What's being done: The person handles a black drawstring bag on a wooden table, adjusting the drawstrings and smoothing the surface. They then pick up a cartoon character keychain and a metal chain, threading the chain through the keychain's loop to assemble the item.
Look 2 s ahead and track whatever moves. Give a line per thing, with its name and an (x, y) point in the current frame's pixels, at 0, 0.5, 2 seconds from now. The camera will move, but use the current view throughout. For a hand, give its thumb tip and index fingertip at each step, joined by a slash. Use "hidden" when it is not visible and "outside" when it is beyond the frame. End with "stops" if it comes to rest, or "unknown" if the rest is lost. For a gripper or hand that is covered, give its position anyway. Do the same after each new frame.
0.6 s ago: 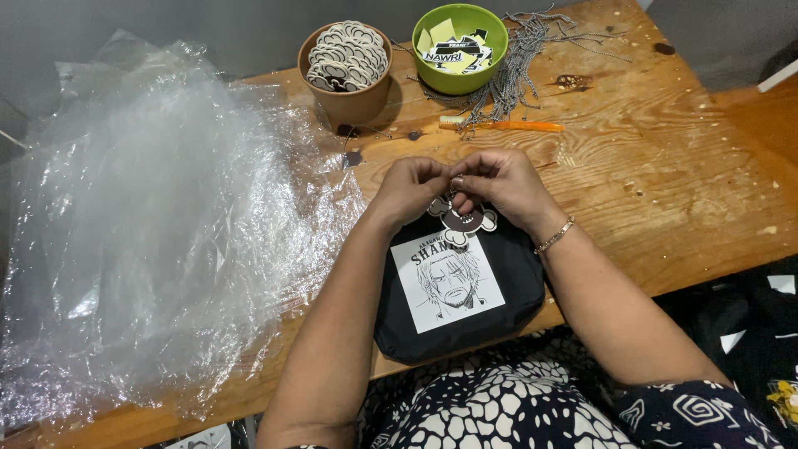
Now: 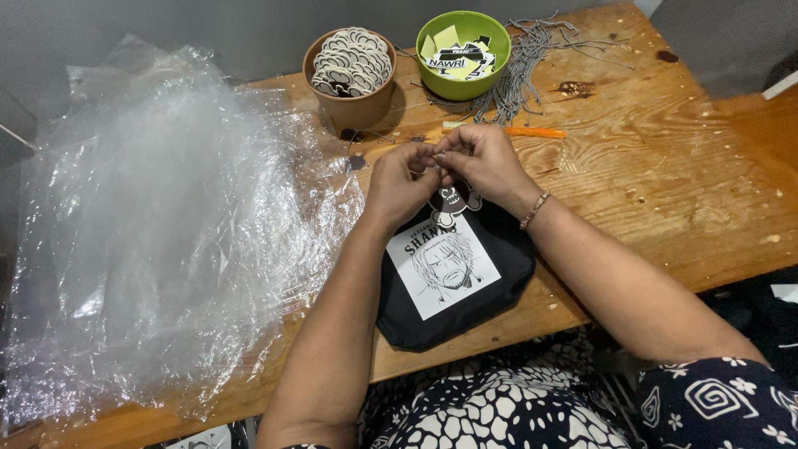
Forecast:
left hand: (445, 175)/(444, 155) (446, 175)/(443, 153) (432, 162)/(421, 146)

